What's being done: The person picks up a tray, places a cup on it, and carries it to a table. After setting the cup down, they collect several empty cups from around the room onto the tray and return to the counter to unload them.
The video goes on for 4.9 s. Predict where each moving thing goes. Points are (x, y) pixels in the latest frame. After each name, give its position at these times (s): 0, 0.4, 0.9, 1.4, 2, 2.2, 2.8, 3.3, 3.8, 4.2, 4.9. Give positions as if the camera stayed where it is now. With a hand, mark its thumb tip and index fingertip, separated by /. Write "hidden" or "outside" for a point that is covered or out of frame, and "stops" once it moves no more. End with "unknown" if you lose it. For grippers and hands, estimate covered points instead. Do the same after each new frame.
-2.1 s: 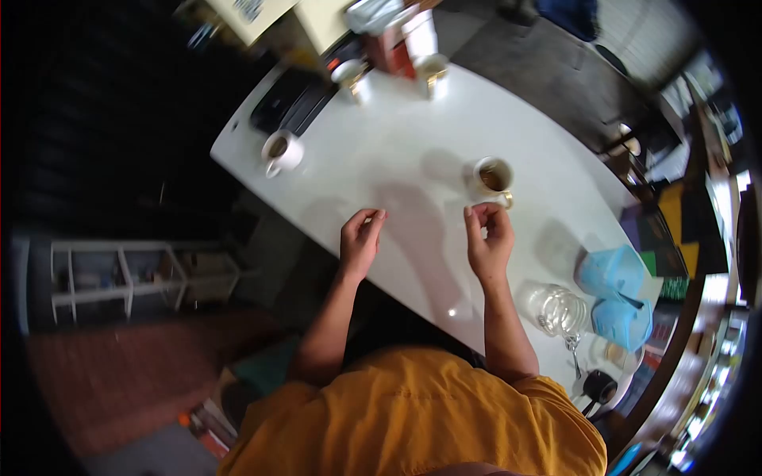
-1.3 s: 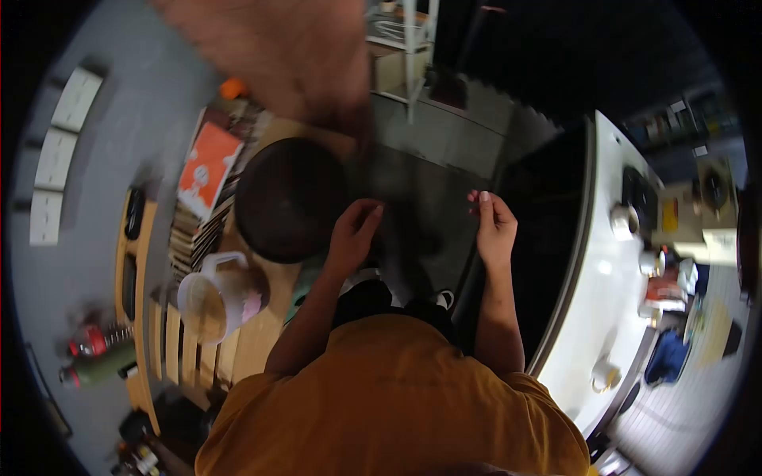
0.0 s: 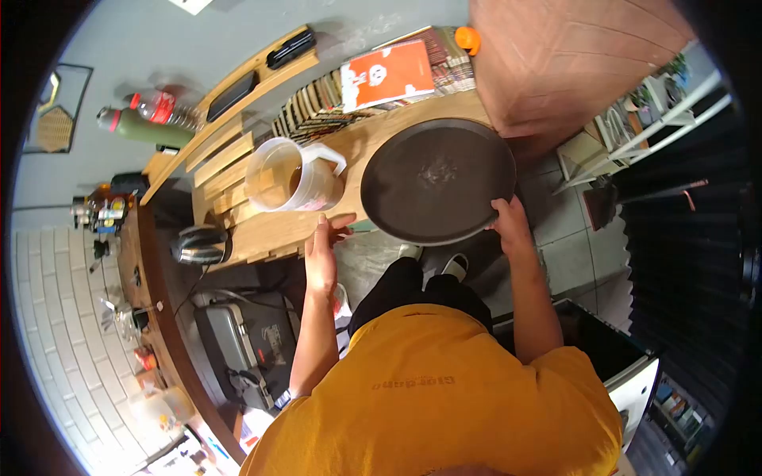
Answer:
round dark brown tray: (438, 181) (490, 221) (501, 355) (478, 442) (486, 453) (491, 450) (490, 454) (490, 453) (487, 457) stops
left hand: (321, 214)/(351, 213) (404, 164)/(402, 148) (506, 279)/(511, 258) (513, 426)/(519, 411) (522, 448)/(532, 431) (527, 447)/(538, 430) (524, 448)/(543, 429) (531, 430)/(532, 416) (518, 437)/(514, 431) stops
right hand: (495, 199)/(491, 189) (550, 289)/(554, 270) (478, 427)/(494, 420) (432, 475)/(445, 475) outside outside outside outside outside outside outside

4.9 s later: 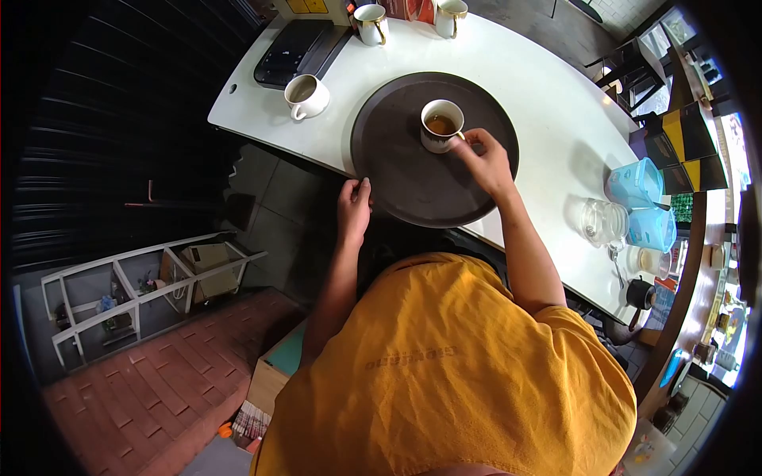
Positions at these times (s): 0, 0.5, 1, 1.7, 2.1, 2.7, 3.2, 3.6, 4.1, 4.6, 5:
round dark brown tray: (435, 150) (431, 151) (426, 166) (291, 241) (212, 267) (151, 205) (151, 142) (167, 108) (196, 62) (228, 24) (251, 2)
white mug with gold handle: (441, 126) (435, 126) (426, 145) (272, 231) (192, 261) (137, 206) (138, 134) (153, 95) (183, 47) (217, 7) outside
left hand: (367, 176)/(369, 185) (370, 173)/(384, 179) (362, 193)/(361, 198) (229, 287)/(237, 282) (180, 311)/(189, 308) (134, 247)/(140, 249) (120, 166)/(126, 167) (131, 114)/(137, 114) (164, 51)/(170, 52) (206, 0)/(214, 2) outside
right hand: (453, 136)/(465, 142) (488, 108)/(502, 102) (488, 114)/(497, 118) (319, 192)/(342, 180) (212, 221)/(223, 205) (150, 161)/(152, 144) (157, 108)/(168, 91) (169, 87)/(185, 75) (194, 50)/(214, 43) (217, 21)/(233, 19) outside

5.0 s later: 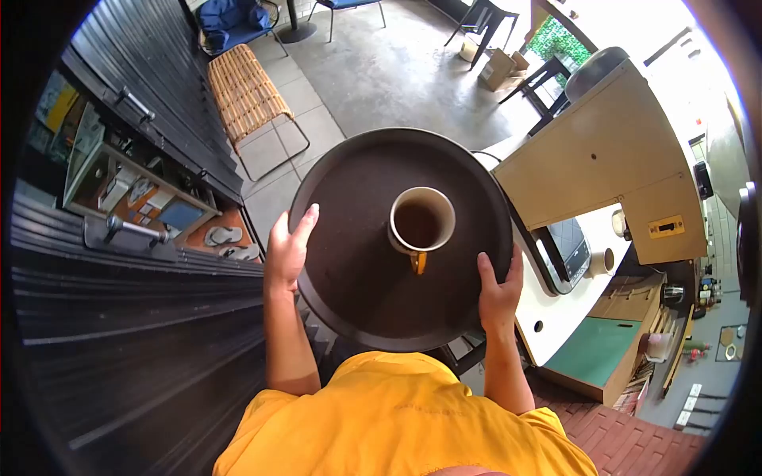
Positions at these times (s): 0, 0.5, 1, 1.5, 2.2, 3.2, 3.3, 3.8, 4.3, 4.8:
round dark brown tray: (401, 239) (402, 177) (337, 89) (318, 43) outside outside outside outside outside outside
white mug with gold handle: (421, 221) (403, 147) (342, 66) (323, 25) outside outside outside outside outside outside
left hand: (310, 206)/(289, 208) (308, 149)/(307, 152) (269, 79)/(287, 85) (268, 46)/(280, 51) outside outside outside outside outside outside
right hand: (486, 252)/(510, 238) (490, 180)/(501, 170) (414, 83)/(427, 86) (373, 29)/(388, 31) outside outside outside outside outside outside

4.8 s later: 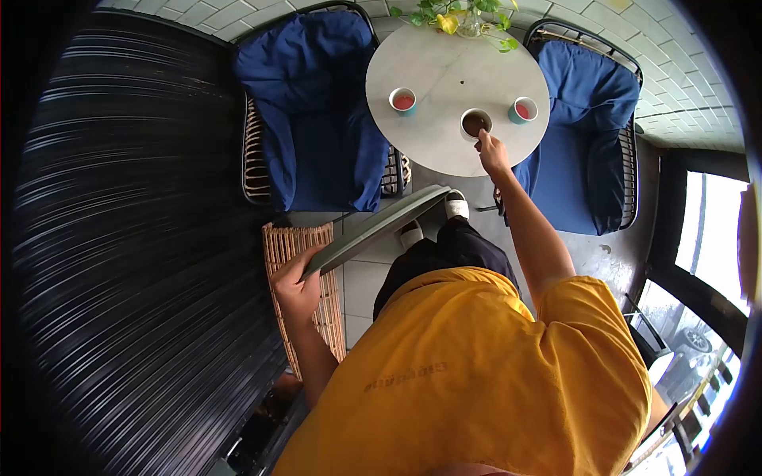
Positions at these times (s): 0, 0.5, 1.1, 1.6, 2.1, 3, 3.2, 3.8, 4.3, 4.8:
round dark brown tray: (377, 231) (400, 220) (406, 220) (414, 232) (528, 346) outside (528, 475) (617, 437) (629, 432) (625, 429)
left hand: (316, 255)/(317, 244) (342, 256)/(341, 241) (344, 253)/(343, 237) (325, 226)/(326, 218) (490, 313)/(503, 291) (542, 471)/(539, 461) (565, 461)/(555, 455) (641, 421)/(638, 410) (638, 432)/(637, 422) (631, 431)/(626, 424)
right hand: (482, 127)/(477, 144) (474, 118)/(470, 135) (478, 119)/(479, 133) (540, 218)/(526, 217) (535, 394)/(541, 365) outside outside outside/(590, 472) (658, 437)/(657, 433) (666, 428)/(663, 424)

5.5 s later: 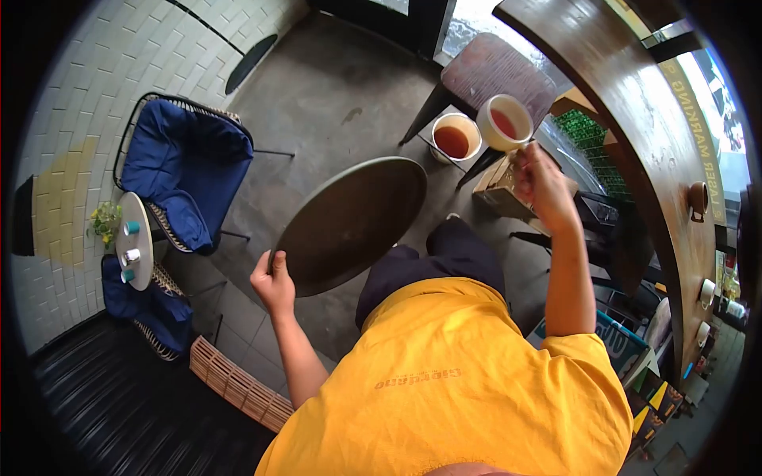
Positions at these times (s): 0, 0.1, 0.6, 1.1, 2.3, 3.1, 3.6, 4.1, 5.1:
round dark brown tray: (349, 226) (335, 229) (339, 237) (334, 260) (552, 72) (625, 99) (631, 101) stops
wide cream cup: (504, 123) (475, 141) (451, 138) (455, 136) (691, 225) (675, 99) (655, 77) stops
brown clay cup: (698, 199) (698, 199) (698, 199) (698, 199) (698, 199) (698, 199) (698, 199) (698, 199) (677, 158)
left hand: (279, 245)/(280, 262) (270, 249)/(273, 267) (274, 274)/(281, 284) (267, 310)/(273, 311) (445, 37)/(461, 48) (591, 45)/(585, 56) (596, 57)/(572, 67) (598, 54)/(574, 48) (527, 108)/(517, 114)
right hand: (532, 140)/(524, 161) (502, 152)/(493, 172) (469, 142)/(460, 153) (465, 142)/(460, 145) (691, 259)/(682, 259) (680, 111)/(673, 124) (663, 87)/(651, 96) (707, 217)/(704, 225) (693, 196)/(677, 202)

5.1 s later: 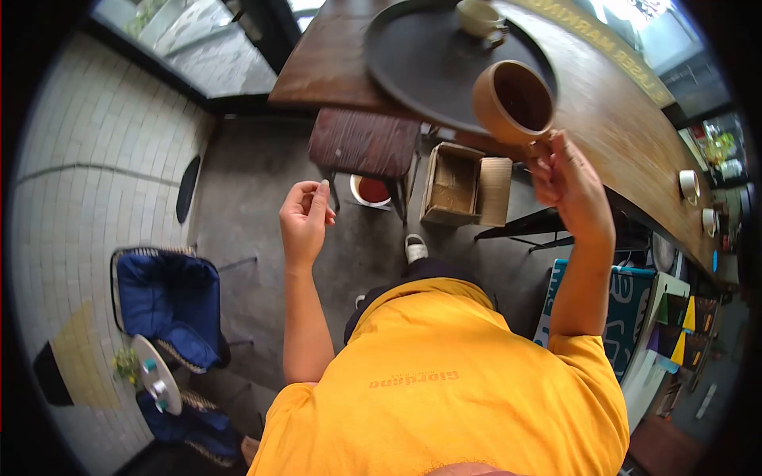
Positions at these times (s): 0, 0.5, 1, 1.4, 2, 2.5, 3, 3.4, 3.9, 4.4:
brown clay cup: (513, 102) (341, 212) (357, 189) (366, 182) (368, 195) (331, 245) (418, 128) (423, 14) (415, 13) outside
left hand: (325, 181)/(325, 189) (246, 308)/(252, 311) (276, 331)/(280, 334) (280, 328)/(285, 329) (283, 334)/(289, 336) (253, 300)/(258, 298) (374, 139)/(372, 92) outside outside/(400, 1) (427, 12)/(429, 12)
right hand: (563, 130)/(545, 154) (355, 217)/(356, 231) (374, 184)/(368, 195) (377, 181)/(377, 186) (374, 198)/(372, 209) (356, 243)/(360, 259) (454, 149)/(445, 175) (440, 18)/(439, 44) (419, 16)/(415, 39) (500, 69)/(497, 74)

